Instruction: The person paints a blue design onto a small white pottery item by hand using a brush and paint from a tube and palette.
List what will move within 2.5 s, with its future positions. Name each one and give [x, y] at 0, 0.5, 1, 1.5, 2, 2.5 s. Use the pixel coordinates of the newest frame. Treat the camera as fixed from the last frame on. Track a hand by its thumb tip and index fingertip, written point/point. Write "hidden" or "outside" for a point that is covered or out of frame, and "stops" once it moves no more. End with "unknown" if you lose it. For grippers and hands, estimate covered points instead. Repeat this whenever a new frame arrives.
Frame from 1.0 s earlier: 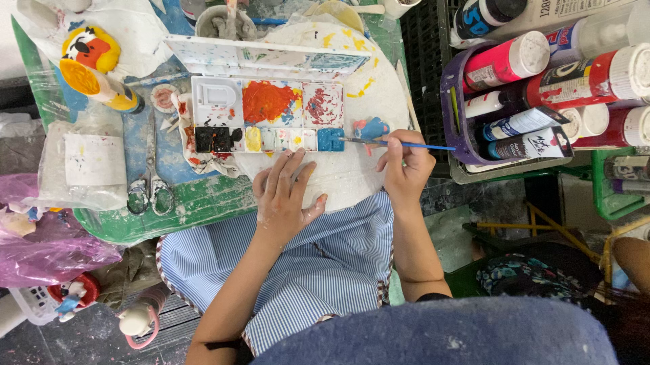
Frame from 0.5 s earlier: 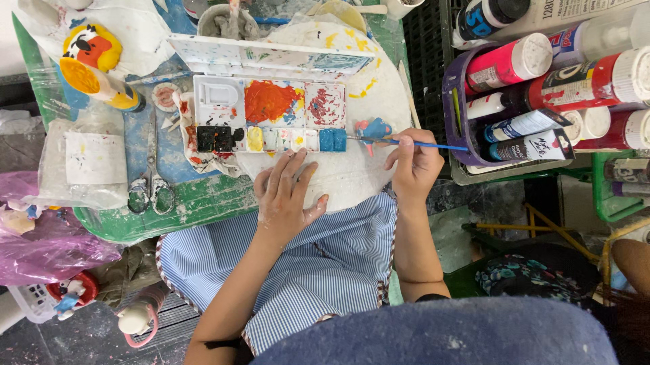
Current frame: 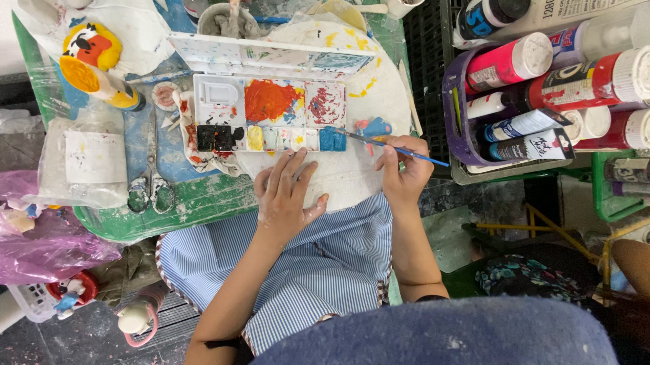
blue-handled paintbrush: [392, 148] [386, 169] [359, 193] [352, 198] [356, 202] [385, 187]
right hand: [388, 146]/[395, 143] [377, 160]/[388, 161] [348, 187]/[360, 189] [342, 195]/[352, 196] [344, 200]/[355, 200] [387, 185]/[399, 184]

